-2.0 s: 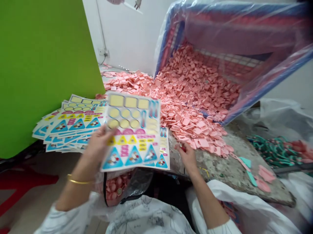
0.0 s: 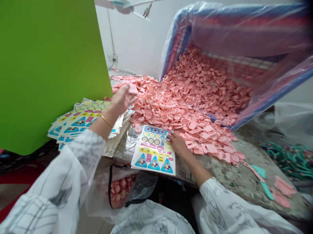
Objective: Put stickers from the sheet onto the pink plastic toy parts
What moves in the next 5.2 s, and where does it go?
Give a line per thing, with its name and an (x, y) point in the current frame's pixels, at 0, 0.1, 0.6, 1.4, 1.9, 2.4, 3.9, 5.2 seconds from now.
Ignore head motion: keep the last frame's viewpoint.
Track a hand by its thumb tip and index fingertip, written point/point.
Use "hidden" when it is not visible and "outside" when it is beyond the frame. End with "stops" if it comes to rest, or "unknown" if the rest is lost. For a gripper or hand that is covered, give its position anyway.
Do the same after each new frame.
pink square toy part with handle: hidden hidden hidden (142, 142) (146, 140) (145, 138) (149, 149) (151, 151)
blue heart sticker: (148, 129) (148, 129) (148, 129) (148, 129) (148, 129) (148, 129) (149, 145) (150, 147)
left hand: (131, 88)/(135, 90) (124, 76)/(128, 79) (165, 150)/(165, 149) (145, 142)/(144, 137) (148, 139)/(148, 135) (147, 138)/(147, 134) (140, 139)/(151, 141) (142, 142)/(152, 143)
right hand: (170, 140)/(167, 137) (173, 142)/(169, 139) (182, 149)/(181, 148) (164, 141)/(162, 141) (157, 130)/(155, 130) (155, 130)/(154, 131) (154, 145)/(160, 150) (155, 147)/(160, 152)

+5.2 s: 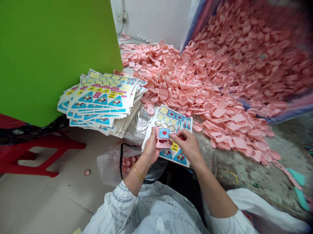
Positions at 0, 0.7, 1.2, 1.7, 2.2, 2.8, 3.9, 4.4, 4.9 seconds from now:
pink square toy part with handle: (163, 138) (164, 138) (165, 142) (216, 198) hidden hidden hidden hidden hidden
pink square toy part with handle: hidden hidden hidden hidden hidden (205, 135) (190, 164) (170, 129) (164, 117)
blue heart sticker: (164, 133) (165, 134) (166, 137) (217, 190) hidden hidden hidden hidden hidden
small red-handled blade tool: hidden hidden hidden hidden hidden hidden (199, 152) (184, 130) hidden
left hand: (154, 127)/(165, 129) (156, 126)/(167, 130) (167, 133)/(166, 135) (225, 203)/(219, 191) outside (191, 165)/(189, 158) (191, 171)/(196, 169) (177, 132)/(176, 131) (167, 117)/(167, 117)
right hand: (170, 134)/(174, 139) (170, 135)/(173, 139) (172, 139)/(176, 144) (230, 127)/(227, 129) (208, 133)/(208, 132) (218, 141)/(215, 142) (198, 155)/(189, 150) (190, 125)/(180, 128) (181, 117)/(178, 114)

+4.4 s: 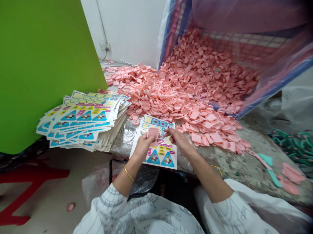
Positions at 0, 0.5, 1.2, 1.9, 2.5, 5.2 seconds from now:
pink square toy part with handle: (153, 135) (149, 126) (149, 126) (148, 126) (149, 152) hidden
blue heart sticker: (155, 122) (155, 122) (155, 122) (157, 112) (151, 146) hidden
small red-handled blade tool: (166, 135) hidden hidden hidden (168, 149) hidden
left hand: (159, 136)/(159, 136) (151, 126)/(152, 125) (152, 125)/(151, 123) (152, 124)/(150, 123) (139, 142)/(151, 143) unknown
right hand: (169, 129)/(163, 133) (165, 124)/(162, 122) (162, 124)/(161, 125) (161, 113)/(165, 119) (157, 146)/(164, 151) (181, 145)/(184, 142)

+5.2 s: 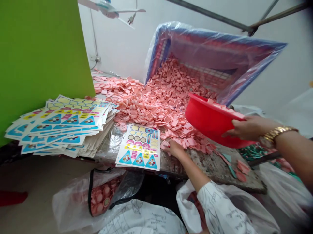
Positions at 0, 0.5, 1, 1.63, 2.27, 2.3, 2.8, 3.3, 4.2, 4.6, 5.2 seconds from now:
pink square toy part with handle: (166, 146) (166, 146) (168, 146) (159, 141) (158, 131) (154, 132) (147, 129) (127, 119) (156, 144) (157, 148) (143, 139)
pink square toy part with handle: hidden hidden hidden (127, 136) (127, 136) (127, 136) (131, 133) (119, 133) (110, 142) stops
right hand: (164, 149)/(167, 146) (165, 150)/(168, 148) (167, 143)/(169, 146) (160, 141)/(158, 142) (161, 129)/(160, 133) (159, 130)/(158, 134) (150, 127)/(150, 130) (128, 118)/(130, 123) (161, 140)/(159, 142) (160, 144)/(157, 146) (158, 136)/(155, 136)

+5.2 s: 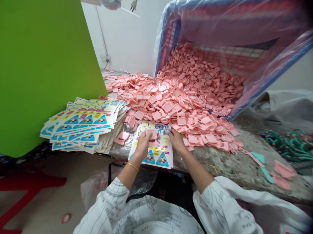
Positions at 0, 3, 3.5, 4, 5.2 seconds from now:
pink square toy part with handle: (153, 136) (153, 137) (151, 131) (148, 129) (146, 157)
blue heart sticker: (160, 127) hidden hidden (151, 108) (145, 152)
left hand: (153, 133)/(154, 132) (154, 131)/(153, 132) (155, 132)/(154, 132) (155, 131)/(154, 131) (135, 145)/(149, 145)

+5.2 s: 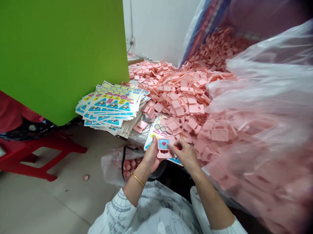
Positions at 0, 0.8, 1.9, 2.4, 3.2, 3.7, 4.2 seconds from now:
pink square toy part with handle: (164, 148) (164, 150) (168, 193) hidden hidden hidden hidden
blue heart sticker: (164, 144) (164, 145) (171, 189) hidden hidden hidden hidden
left hand: (155, 135)/(168, 138) (165, 142)/(166, 141) (178, 189)/(179, 187) unknown
right hand: (168, 144)/(174, 149) (168, 148)/(173, 147) (181, 183)/(180, 173) unknown

